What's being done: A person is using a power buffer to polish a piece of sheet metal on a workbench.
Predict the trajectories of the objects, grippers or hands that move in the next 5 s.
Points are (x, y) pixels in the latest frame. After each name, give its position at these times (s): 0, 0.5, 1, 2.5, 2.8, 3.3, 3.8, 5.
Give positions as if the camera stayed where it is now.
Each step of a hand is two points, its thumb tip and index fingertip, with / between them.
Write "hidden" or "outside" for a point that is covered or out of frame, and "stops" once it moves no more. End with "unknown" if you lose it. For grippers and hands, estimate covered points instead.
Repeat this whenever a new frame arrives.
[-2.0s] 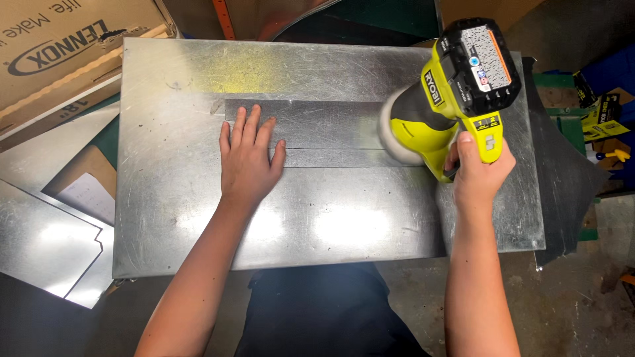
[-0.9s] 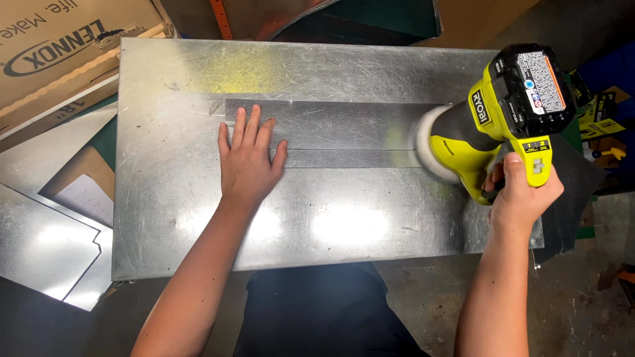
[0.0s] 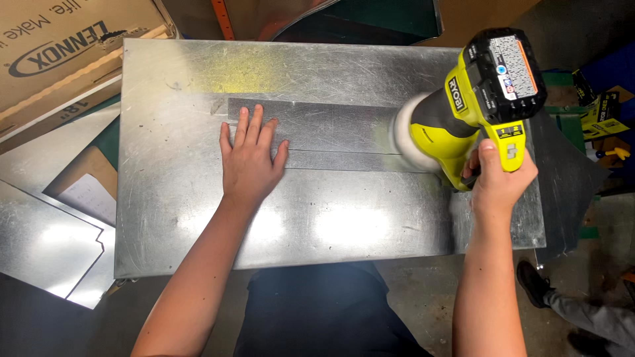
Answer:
yellow-green Ryobi power buffer: (468, 109) (427, 116) (403, 111) (346, 106) (344, 103) (331, 101) (294, 97) (310, 103)
long notched sheet metal piece: (347, 136) (346, 136) (344, 135) (344, 135) (342, 135) (334, 135) stops
left hand: (286, 143)/(274, 120) (285, 143)/(275, 123) (287, 144)/(276, 123) (262, 138)/(270, 122) (219, 136)/(230, 117) stops
right hand: (485, 141)/(487, 153) (444, 149)/(447, 163) (418, 148)/(422, 155) (360, 148)/(367, 152) (357, 146)/(365, 151) (344, 146)/(354, 150) (313, 142)/(323, 145) (329, 148)/(338, 152)

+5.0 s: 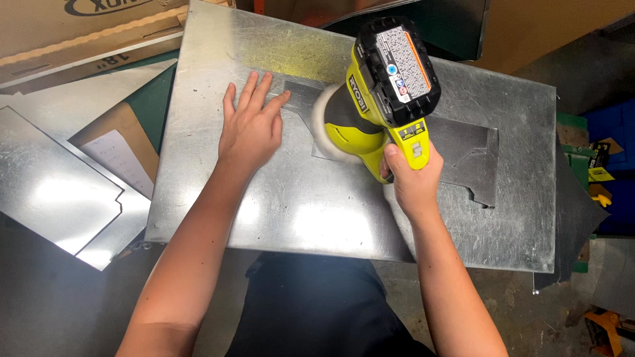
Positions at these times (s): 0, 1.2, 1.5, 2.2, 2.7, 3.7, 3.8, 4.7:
yellow-green Ryobi power buffer: (376, 97) (441, 120) (458, 122) (496, 125) (517, 126) (490, 120) (480, 116) (428, 117)
long notched sheet metal piece: (384, 133) (384, 136) (394, 136) (400, 138) stops
left hand: (276, 113)/(288, 97) (277, 114)/(288, 96) (278, 113)/(290, 96) (339, 137)/(330, 111) stops
right hand: (386, 145)/(392, 150) (452, 157)/(454, 168) (468, 158)/(471, 171) (498, 160)/(502, 171) (519, 156)/(519, 169) (486, 153)/(487, 162) (476, 152)/(479, 160) (429, 161)/(437, 164)

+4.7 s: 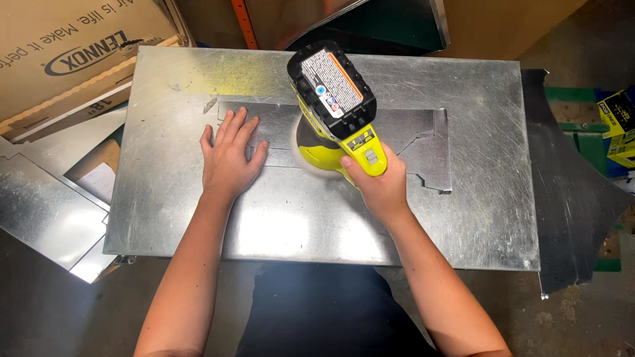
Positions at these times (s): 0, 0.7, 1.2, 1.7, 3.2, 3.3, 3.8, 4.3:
yellow-green Ryobi power buffer: (335, 113) (388, 110) (427, 103) (454, 100) (421, 104) (413, 107) (381, 108) (345, 100)
right hand: (344, 156)/(358, 158) (391, 148)/(400, 156) (435, 136)/(441, 151) (463, 128)/(465, 142) (430, 143)/(438, 153) (422, 144)/(430, 153) (389, 147)/(398, 153) (354, 141)/(363, 141)

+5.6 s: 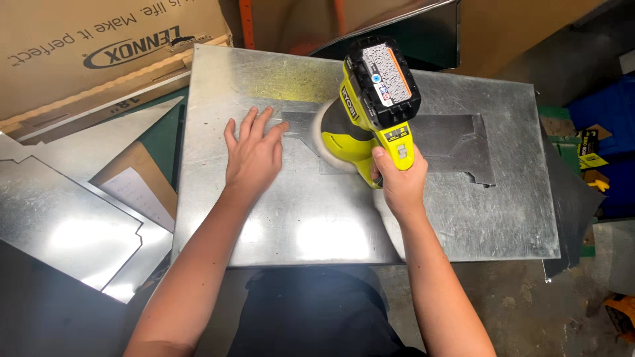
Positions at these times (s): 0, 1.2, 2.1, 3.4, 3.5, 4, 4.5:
yellow-green Ryobi power buffer: (366, 109) (362, 107) (384, 119) (435, 119) (440, 123) (478, 120) (510, 122)
left hand: (277, 140)/(286, 127) (274, 141)/(291, 129) (317, 135)/(321, 112) (342, 147)/(322, 120) stops
right hand: (375, 148)/(384, 154) (373, 146)/(381, 152) (391, 159)/(398, 163) (443, 152)/(447, 162) (448, 156)/(451, 167) (487, 147)/(489, 159) (521, 146)/(520, 156)

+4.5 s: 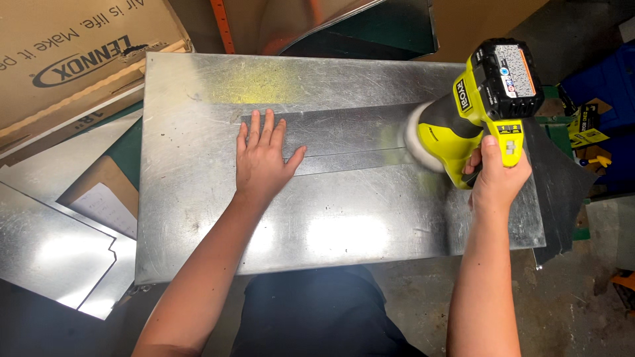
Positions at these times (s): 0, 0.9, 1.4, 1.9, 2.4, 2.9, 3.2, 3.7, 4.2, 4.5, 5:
yellow-green Ryobi power buffer: (475, 111) (400, 111) (360, 110) (329, 109) (331, 114) (389, 108) (430, 108) (475, 114) (436, 110) (398, 108) (355, 107)
left hand: (304, 148)/(282, 120) (296, 145)/(283, 124) (255, 152)/(255, 135) stops
right hand: (488, 136)/(488, 146) (412, 141)/(417, 153) (374, 143)/(379, 151) (369, 134)/(349, 154) (372, 141)/(354, 161) (430, 133)/(403, 150) (472, 135)/(441, 148) (514, 148)/(486, 152) (475, 144)/(450, 154) (436, 135)/(411, 148) (392, 135)/(372, 149)

